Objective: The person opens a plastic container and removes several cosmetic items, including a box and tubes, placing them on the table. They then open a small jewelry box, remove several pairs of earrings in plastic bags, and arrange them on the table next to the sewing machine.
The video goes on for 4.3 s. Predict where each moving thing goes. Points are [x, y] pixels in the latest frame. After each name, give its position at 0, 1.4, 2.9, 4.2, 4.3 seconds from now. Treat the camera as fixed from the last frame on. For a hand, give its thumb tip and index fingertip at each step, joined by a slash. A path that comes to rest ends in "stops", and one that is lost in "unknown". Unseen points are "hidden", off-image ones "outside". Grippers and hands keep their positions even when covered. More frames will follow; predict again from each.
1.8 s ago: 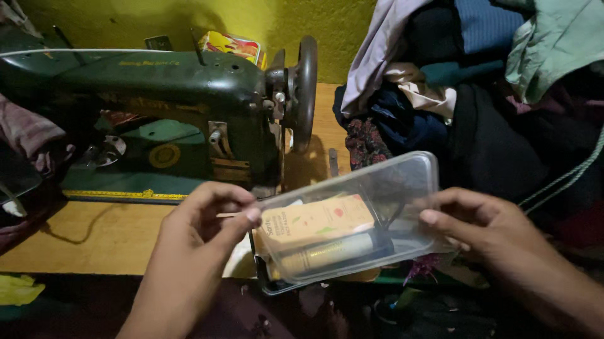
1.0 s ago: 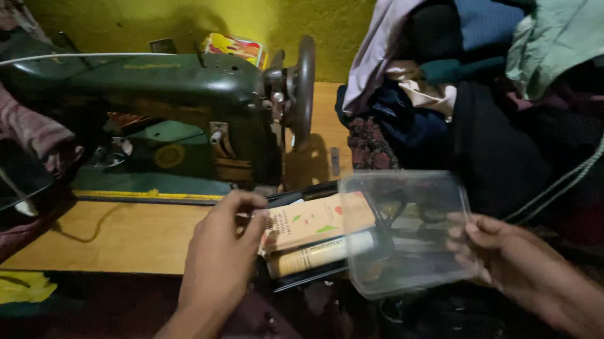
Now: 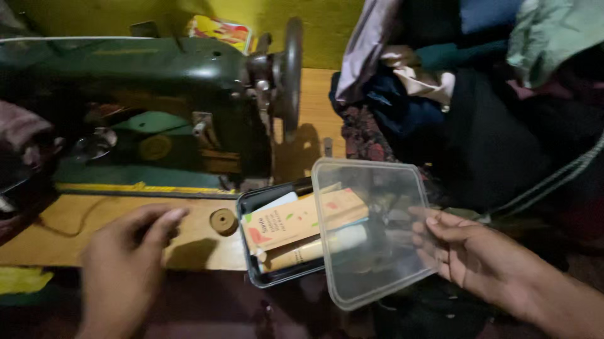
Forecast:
clear plastic lid: [375, 231] [194, 234] [311, 234] [317, 230] [316, 228]
left hand: [175, 215]/[175, 215] [135, 265]/[170, 264] [240, 211]/[220, 198] [234, 220]/[227, 214] [233, 216]/[227, 213]
right hand: [433, 219]/[419, 218] [371, 191]/[369, 195] [380, 220]/[376, 215] [383, 213]/[374, 203] [383, 213]/[375, 204]

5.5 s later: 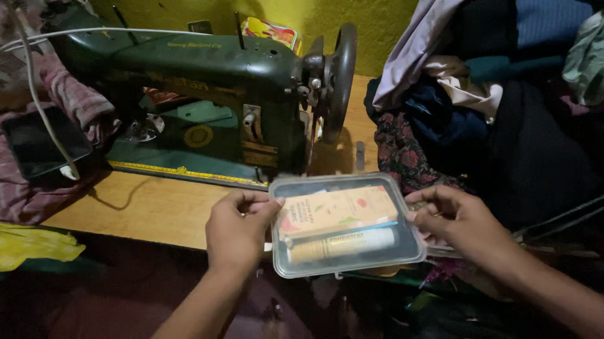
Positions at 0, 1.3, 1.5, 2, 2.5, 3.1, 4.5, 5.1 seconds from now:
clear plastic lid: [347, 225] [407, 239] [459, 243] [366, 217] [345, 222] [340, 218] [342, 220] [340, 227]
left hand: [280, 199]/[269, 204] [314, 223]/[311, 216] [333, 240]/[338, 244] [291, 253]/[277, 218] [278, 250]/[266, 244] [273, 248]/[272, 249] [299, 269]/[279, 252] [335, 271]/[254, 235]
right hand: [409, 214]/[408, 203] [485, 237]/[481, 234] [487, 240]/[488, 233] [438, 228]/[453, 210] [399, 215]/[406, 197] [393, 209]/[394, 204] [387, 244]/[401, 219] [369, 267]/[375, 212]

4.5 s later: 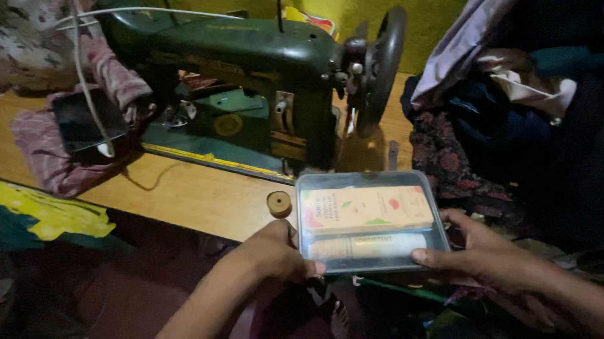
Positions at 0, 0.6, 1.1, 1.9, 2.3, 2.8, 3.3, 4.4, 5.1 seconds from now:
black plastic container with cosmetics: [370, 225] [375, 223] [377, 222] [382, 214] [380, 210] [380, 205] [381, 205] [382, 209] [385, 211]
left hand: [322, 268]/[302, 249] [362, 274]/[278, 229] [363, 279]/[303, 247] [363, 285]/[334, 166] [370, 283]/[329, 173] [366, 285]/[331, 172] [363, 288]/[331, 168] [354, 289]/[338, 182] [351, 289]/[332, 172]
right hand: [417, 251]/[433, 227] [398, 273]/[406, 216] [399, 275]/[399, 217] [414, 284]/[396, 159] [417, 287]/[401, 171] [413, 287]/[402, 170] [410, 284]/[396, 166] stops

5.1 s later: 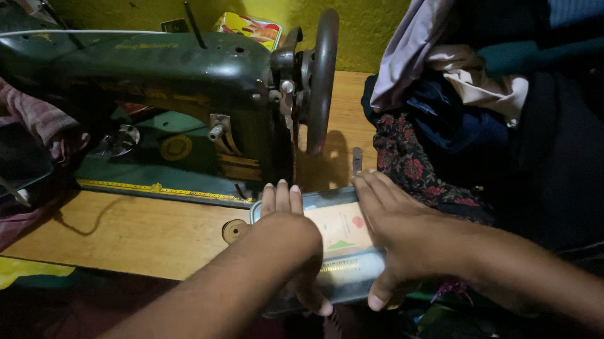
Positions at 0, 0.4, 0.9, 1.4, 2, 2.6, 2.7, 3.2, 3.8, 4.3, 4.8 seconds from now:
clear plastic lid: [330, 247] [330, 247] [338, 244] [346, 251] [345, 250] [349, 257] [350, 257] [351, 255] [353, 251] [351, 251] [348, 251]
black plastic container with cosmetics: [330, 249] [330, 249] [338, 246] [346, 253] [345, 252] [349, 259] [350, 259] [351, 257] [353, 253] [351, 253] [348, 252]
left hand: [319, 315]/[294, 185] [334, 309]/[286, 188] [333, 311]/[287, 188] [332, 322]/[299, 188] [346, 254]/[297, 187] [278, 193]/[276, 203] [280, 195]/[276, 204] [283, 190]/[278, 204] [292, 180]/[283, 192] [336, 193]/[296, 172] [329, 188]/[299, 178]
right hand: [380, 310]/[357, 177] [380, 308]/[363, 176] [361, 249]/[360, 178] [378, 190]/[377, 187] [373, 187]/[368, 186] [381, 187]/[385, 207] [381, 188]/[385, 207] [384, 189]/[386, 207] [379, 192]/[379, 186] [344, 206]/[350, 190] [346, 203]/[352, 195]

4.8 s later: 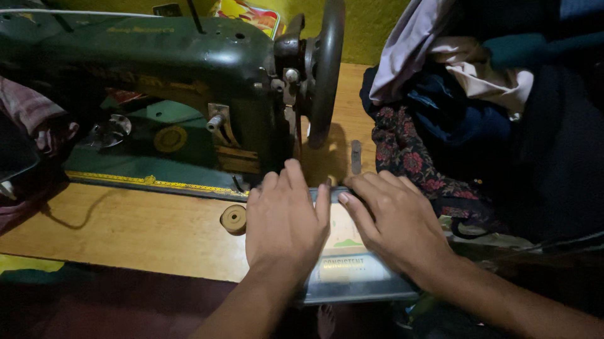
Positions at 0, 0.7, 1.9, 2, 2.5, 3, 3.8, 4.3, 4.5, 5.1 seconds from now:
clear plastic lid: [345, 247] [342, 263] [338, 262] [338, 262] [324, 287] outside hidden hidden hidden hidden
black plastic container with cosmetics: [345, 249] [343, 264] [338, 265] [338, 264] [325, 288] outside hidden hidden hidden hidden
left hand: [327, 184]/[296, 173] [304, 166]/[276, 153] [280, 270]/[268, 260] [276, 275]/[266, 261] [281, 261]/[276, 247] [277, 272]/[272, 261] outside outside outside outside
right hand: [344, 198]/[350, 190] [378, 178]/[374, 160] [410, 250]/[409, 243] [405, 272]/[414, 249] [396, 248]/[405, 228] [396, 244]/[403, 215] outside outside outside outside

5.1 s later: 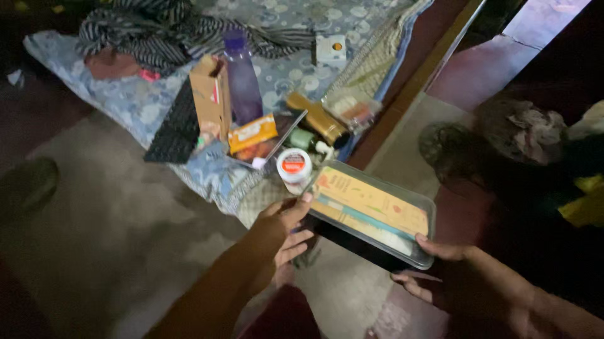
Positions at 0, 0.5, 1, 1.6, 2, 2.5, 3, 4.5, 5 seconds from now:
clear plastic lid: [371, 213] [341, 145] [313, 135] [305, 113] [305, 113] hidden hidden hidden hidden
black plastic container with cosmetics: [368, 220] [339, 150] [310, 139] [303, 115] [303, 115] hidden hidden hidden hidden
left hand: [305, 197]/[301, 204] [255, 178]/[272, 193] [251, 166]/[268, 182] [307, 168]/[314, 187] [383, 216]/[381, 237] [508, 309]/[495, 329] outside unknown
right hand: [420, 238]/[406, 257] [400, 182]/[392, 188] [390, 197]/[373, 200] [412, 283]/[394, 286] outside outside outside unknown

